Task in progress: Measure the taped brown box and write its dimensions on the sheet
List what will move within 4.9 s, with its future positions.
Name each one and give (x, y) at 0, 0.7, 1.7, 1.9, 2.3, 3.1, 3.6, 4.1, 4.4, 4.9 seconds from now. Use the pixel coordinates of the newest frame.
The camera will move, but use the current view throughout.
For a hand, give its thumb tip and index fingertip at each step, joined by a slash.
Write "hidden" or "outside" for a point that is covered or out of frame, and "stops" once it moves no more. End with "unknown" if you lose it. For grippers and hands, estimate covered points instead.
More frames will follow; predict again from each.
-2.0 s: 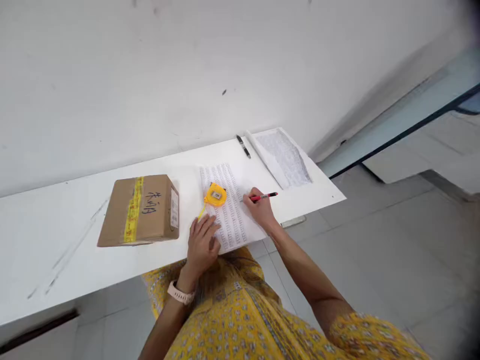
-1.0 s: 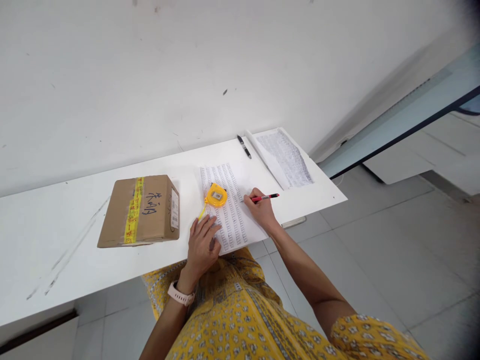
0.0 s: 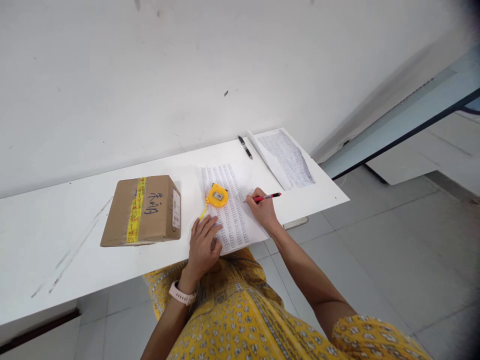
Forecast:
yellow tape measure: (217, 196) (217, 196) (205, 232) (184, 264) (146, 298) (117, 336) (117, 332) (7, 303) (43, 266) (58, 269)
red and black pen: (264, 197) (265, 198) (229, 220) stops
left hand: (215, 239)/(223, 228) (214, 239)/(223, 228) (210, 250)/(190, 234) (193, 264)/(172, 249) (157, 317)/(122, 281) outside/(119, 303) outside/(118, 302) outside/(53, 258) (24, 260)/(79, 238) (37, 282)/(86, 244)
right hand: (247, 196)/(256, 203) (250, 194)/(258, 201) (201, 243)/(193, 216) (182, 277)/(167, 245) (162, 263)/(152, 249) (135, 186)/(145, 193) (130, 186)/(134, 192) (165, 230)/(178, 236) (157, 236)/(164, 234) (152, 237)/(165, 236)

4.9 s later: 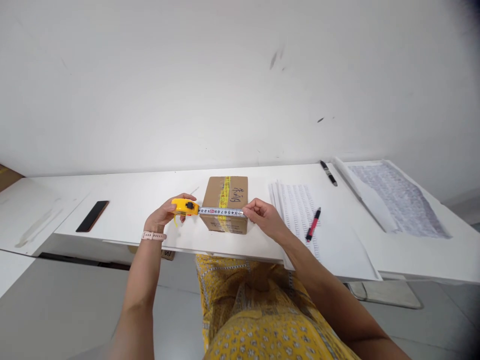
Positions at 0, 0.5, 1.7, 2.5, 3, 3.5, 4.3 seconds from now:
brown cardboard box with yellow tape: (225, 204) (225, 204) (219, 186) (219, 185) (218, 186) (216, 191) (218, 187)
yellow tape measure: (186, 207) (197, 260) (215, 222) (214, 225) (216, 226) (192, 265) (237, 256)
left hand: (178, 209)/(195, 201) (191, 279)/(217, 247) (214, 221)/(221, 210) (214, 225)/(219, 213) (217, 225)/(221, 214) (189, 269)/(199, 244) (257, 269)/(246, 218)
right hand: (243, 209)/(247, 215) (251, 215)/(257, 221) (221, 163)/(220, 170) (217, 162)/(222, 169) (217, 163)/(222, 169) (220, 195)/(217, 193) (297, 223)/(288, 215)

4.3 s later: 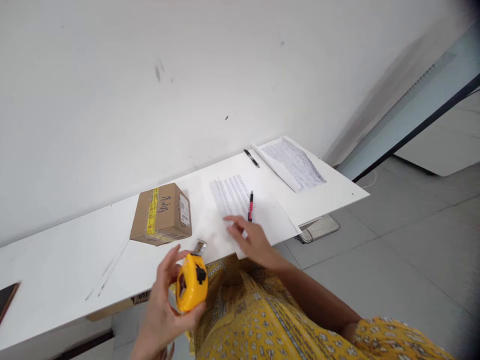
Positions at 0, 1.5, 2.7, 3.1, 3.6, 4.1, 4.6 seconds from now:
yellow tape measure: (192, 283) (157, 208) stops
red and black pen: (251, 207) (277, 203) (272, 200) (271, 199) (270, 199) stops
left hand: (201, 296)/(178, 248) (270, 247)/(268, 218) unknown
right hand: (229, 226)/(223, 220) (257, 202)/(263, 202) (260, 203)/(270, 208) stops

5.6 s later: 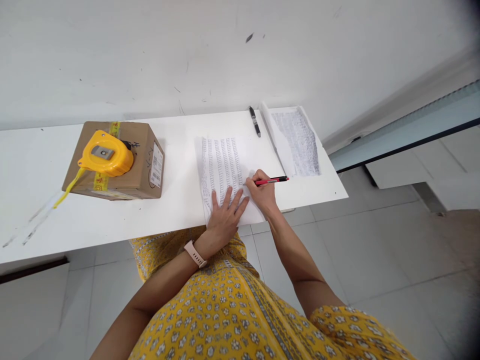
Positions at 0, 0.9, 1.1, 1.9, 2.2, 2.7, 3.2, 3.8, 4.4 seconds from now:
yellow tape measure: (107, 155) (114, 166) (109, 169) (131, 256) (114, 255) (113, 258) (112, 262) outside (45, 184)
red and black pen: (269, 181) (230, 206) stops
left hand: (235, 223)/(248, 198) (119, 176)/(58, 145) (116, 183)/(49, 158) (121, 294)/(88, 245) (36, 332)/(91, 257) (45, 304)/(89, 272) (47, 300)/(90, 264) outside/(12, 216) outside/(39, 190)
right hand: (249, 179)/(257, 186) (250, 177)/(250, 165) (246, 190)/(246, 178) (84, 242)/(109, 238) (94, 95)/(111, 116) (104, 136)/(106, 139) (112, 135)/(115, 140) (132, 185)/(143, 194) (123, 194)/(132, 194)

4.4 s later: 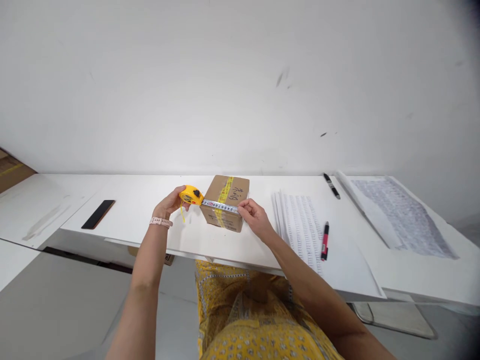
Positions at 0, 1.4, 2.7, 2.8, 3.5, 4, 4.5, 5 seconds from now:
brown cardboard box with yellow tape: (226, 202) (226, 202) (226, 185) (226, 185) (227, 186) (226, 186) (226, 192) (233, 186)
yellow tape measure: (191, 196) (189, 207) (220, 206) (221, 207) (234, 223) (227, 224) (208, 253) (264, 275)
left hand: (186, 186)/(193, 197) (186, 208)/(198, 198) (218, 206)/(226, 200) (220, 206)/(227, 200) (238, 227)/(235, 212) (228, 224)/(232, 214) (203, 262)/(213, 234) (270, 293)/(268, 250)
right hand: (237, 208)/(239, 211) (243, 209)/(245, 214) (234, 163)/(231, 169) (233, 163)/(232, 169) (229, 164)/(232, 169) (229, 164)/(233, 169) (235, 197)/(233, 193) (307, 231)/(299, 224)

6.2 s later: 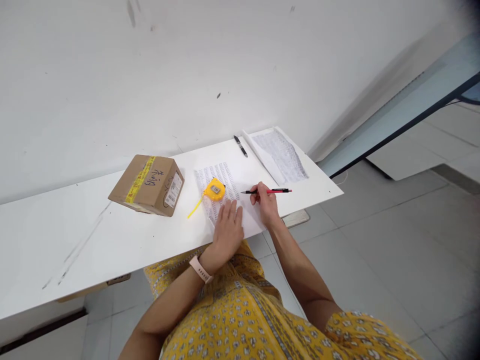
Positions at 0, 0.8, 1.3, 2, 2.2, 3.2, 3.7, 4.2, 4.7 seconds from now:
red and black pen: (268, 191) (258, 193) (257, 194) (257, 193) (258, 193) (258, 193) (259, 192) (260, 193) (248, 199)
left hand: (238, 224)/(242, 205) (247, 230)/(248, 211) (247, 230)/(249, 212) (246, 230)/(248, 212) (246, 231)/(248, 212) (246, 231)/(248, 213) (246, 231)/(248, 213) (246, 231)/(248, 213) (238, 216)/(238, 205)
right hand: (259, 182)/(251, 191) (241, 194)/(248, 199) (241, 193)/(248, 200) (242, 194)/(248, 200) (242, 194)/(249, 200) (243, 194)/(250, 200) (243, 194)/(250, 200) (244, 195)/(251, 199) (245, 195)/(239, 188)

